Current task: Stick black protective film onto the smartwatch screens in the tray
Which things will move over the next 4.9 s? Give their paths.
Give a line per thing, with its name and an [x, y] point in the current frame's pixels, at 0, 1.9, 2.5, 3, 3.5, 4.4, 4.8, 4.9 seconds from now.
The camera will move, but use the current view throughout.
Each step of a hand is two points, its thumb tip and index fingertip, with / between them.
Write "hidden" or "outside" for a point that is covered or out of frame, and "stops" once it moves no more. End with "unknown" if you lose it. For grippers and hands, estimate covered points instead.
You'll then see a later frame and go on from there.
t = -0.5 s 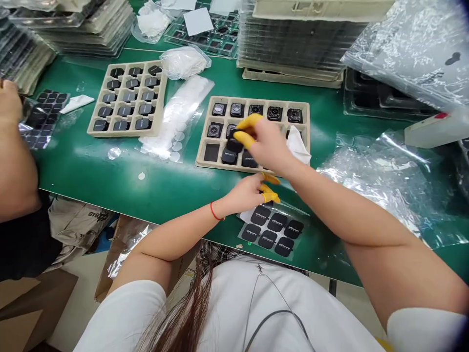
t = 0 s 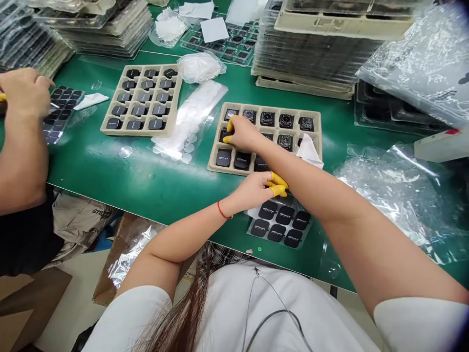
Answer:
black smartwatch: [226, 136] [290, 182] [294, 173] [292, 180] [298, 184] [246, 129] [226, 134] [226, 134]
white wiping cloth: [309, 152] [300, 176] [302, 151] stops
black protective film: hidden hidden hidden [305, 181] [302, 184] [246, 129] [226, 134] [226, 134]
left hand: [279, 189]/[285, 188] [302, 209]/[306, 180] [310, 187]/[297, 160] [307, 194]/[299, 168] [303, 198]/[305, 172] [287, 199]/[292, 186] [295, 197]/[300, 193] [294, 188]/[296, 187]
right hand: [228, 139]/[228, 129] [297, 192]/[295, 195] [297, 182]/[291, 180] [315, 177]/[314, 176] [307, 181]/[307, 179] [253, 121]/[247, 120] [243, 139]/[245, 133] [245, 142]/[245, 134]

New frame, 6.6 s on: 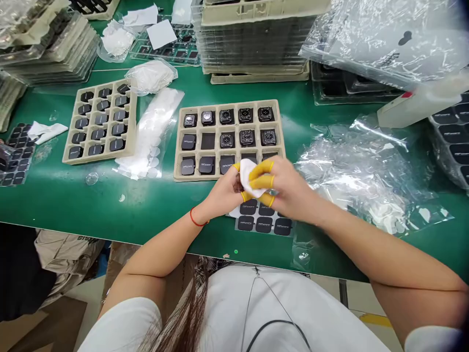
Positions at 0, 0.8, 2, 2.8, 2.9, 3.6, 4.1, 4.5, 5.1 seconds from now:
black smartwatch: [242, 181] [223, 155] [253, 183] [252, 183] [252, 181] [207, 142] stops
black smartwatch: [227, 140] [227, 140] [227, 140] [227, 140] [227, 140] [227, 142] [238, 173] [248, 182] [246, 177]
white wiping cloth: [250, 177] [256, 148] [256, 148] [256, 148] [256, 148] [256, 148] [256, 148] [256, 148] [249, 174]
clear sheet of black films: [264, 216] [253, 184] [256, 220] stops
black protective film: hidden [276, 169] [256, 183] [253, 183] [254, 181] [208, 144] hidden hidden hidden
left hand: [263, 196]/[255, 173] [236, 170]/[223, 139] [260, 198]/[259, 171] [261, 197]/[259, 171] [261, 197]/[258, 170] [250, 190]/[253, 176] [254, 182]/[247, 159] [264, 197]/[258, 173] [258, 195]/[254, 169]
right hand: [254, 180]/[250, 183] [273, 161]/[270, 153] [254, 176]/[255, 174] [260, 174]/[253, 174] [257, 176]/[253, 169] [217, 135]/[218, 136] [251, 178]/[235, 179] [278, 164]/[272, 166] [254, 178]/[251, 180]

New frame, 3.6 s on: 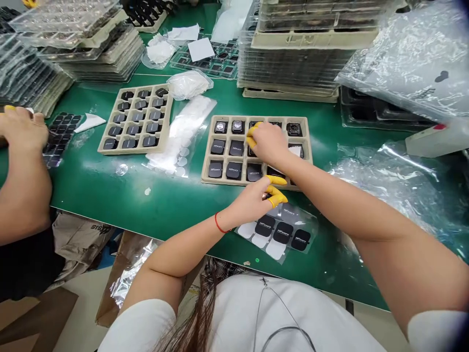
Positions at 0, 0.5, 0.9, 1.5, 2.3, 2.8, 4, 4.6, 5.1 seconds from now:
black smartwatch: [253, 150] [269, 181] [280, 190] [278, 185] [279, 177] [279, 188] [283, 176] [266, 157] [256, 146]
white wiping cloth: [295, 152] [295, 152] [295, 152] [282, 182] [285, 162] stops
clear sheet of black films: [275, 231] [275, 231] [275, 231] [275, 231] [288, 206] [286, 223] stops
black protective film: hidden hidden hidden hidden [297, 190] [292, 190] [282, 176] [265, 158] [256, 148]
left hand: [281, 198]/[284, 184] [291, 190]/[280, 167] [296, 207]/[290, 182] [291, 203]/[287, 178] [293, 195]/[284, 164] [289, 201]/[286, 176] [287, 196]/[280, 167] [283, 197]/[287, 186] [277, 202]/[289, 187]
right hand: [248, 142]/[247, 142] [285, 186]/[268, 185] [311, 176]/[304, 177] [287, 187]/[283, 188] [300, 188]/[295, 185] [300, 184]/[295, 183] [280, 164]/[277, 154] [238, 162]/[235, 151] [271, 143]/[272, 140]

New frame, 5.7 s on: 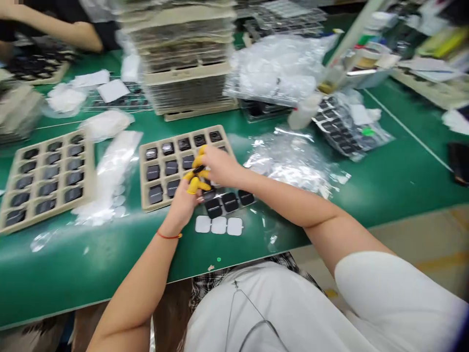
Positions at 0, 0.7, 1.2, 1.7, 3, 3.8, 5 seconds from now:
black smartwatch: [199, 176] [207, 183] [213, 189] [213, 189] [211, 188] [206, 185] [215, 192]
right hand: [203, 173]/[198, 170] [234, 148]/[230, 151] [235, 158]/[227, 160] [224, 162]/[224, 158] [217, 173]/[212, 166] [217, 179]/[215, 179] [217, 184]/[214, 184]

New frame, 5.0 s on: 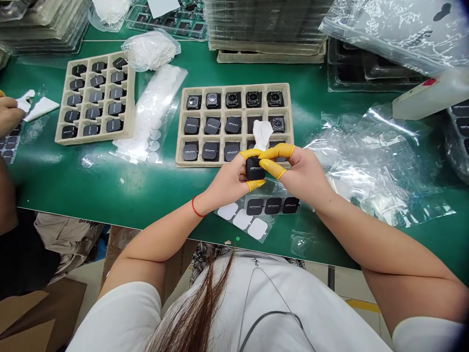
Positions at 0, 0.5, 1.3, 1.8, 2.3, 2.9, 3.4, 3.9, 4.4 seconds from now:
black smartwatch: [255, 168] [272, 116] [254, 123] stops
black smartwatch: [277, 124] [267, 139] [252, 161] [256, 170] [256, 168] [256, 169] [228, 140] [228, 139] [253, 166]
white wiping cloth: [262, 134] [262, 134] [262, 134] [262, 134] [262, 137] [261, 141] stops
clear sheet of black films: [260, 207] [260, 207] [260, 207] [260, 207] [260, 207] [260, 207] [262, 161] [259, 161] [256, 201]
black protective film: [255, 168] [272, 116] [251, 123] hidden hidden hidden hidden hidden hidden
black protective film: hidden hidden [305, 214] [305, 214] [305, 214] [305, 214] [293, 150] [287, 151] [290, 157]
left hand: [265, 183]/[263, 156] [260, 172]/[252, 142] [266, 167]/[259, 152] [272, 184]/[265, 160] [269, 184]/[261, 159] [272, 188]/[265, 162] [244, 161]/[232, 119] [243, 153]/[233, 125] [261, 182]/[262, 154]
right hand: [264, 160]/[259, 160] [271, 106]/[268, 105] [264, 162]/[253, 159] [280, 155]/[275, 159] [266, 143]/[261, 144] [262, 154]/[256, 155] [279, 136]/[278, 138] [290, 142]/[288, 138] [285, 143]/[285, 139]

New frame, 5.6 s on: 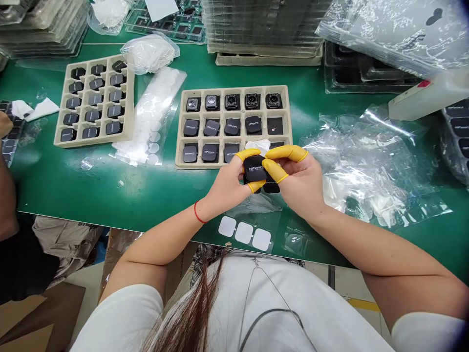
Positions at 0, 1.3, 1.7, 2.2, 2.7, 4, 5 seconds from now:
black smartwatch: [254, 168] [271, 152] [275, 124] stops
black smartwatch: [273, 101] [273, 101] [273, 100] [246, 160] [259, 173] stops
black protective film: [255, 168] [271, 152] [275, 126] hidden hidden hidden hidden
black protective film: hidden hidden hidden hidden hidden [276, 195] [261, 173]
left hand: [262, 184]/[259, 156] [264, 182]/[259, 146] [255, 182]/[265, 160] [261, 167]/[253, 146] [268, 186]/[265, 157] [270, 190]/[266, 164] [266, 190]/[265, 160]
right hand: [265, 162]/[267, 157] [263, 136]/[269, 153] [277, 101]/[276, 101] [257, 157]/[243, 152] [259, 173]/[250, 178] [265, 163]/[258, 157] [266, 166]/[262, 165]

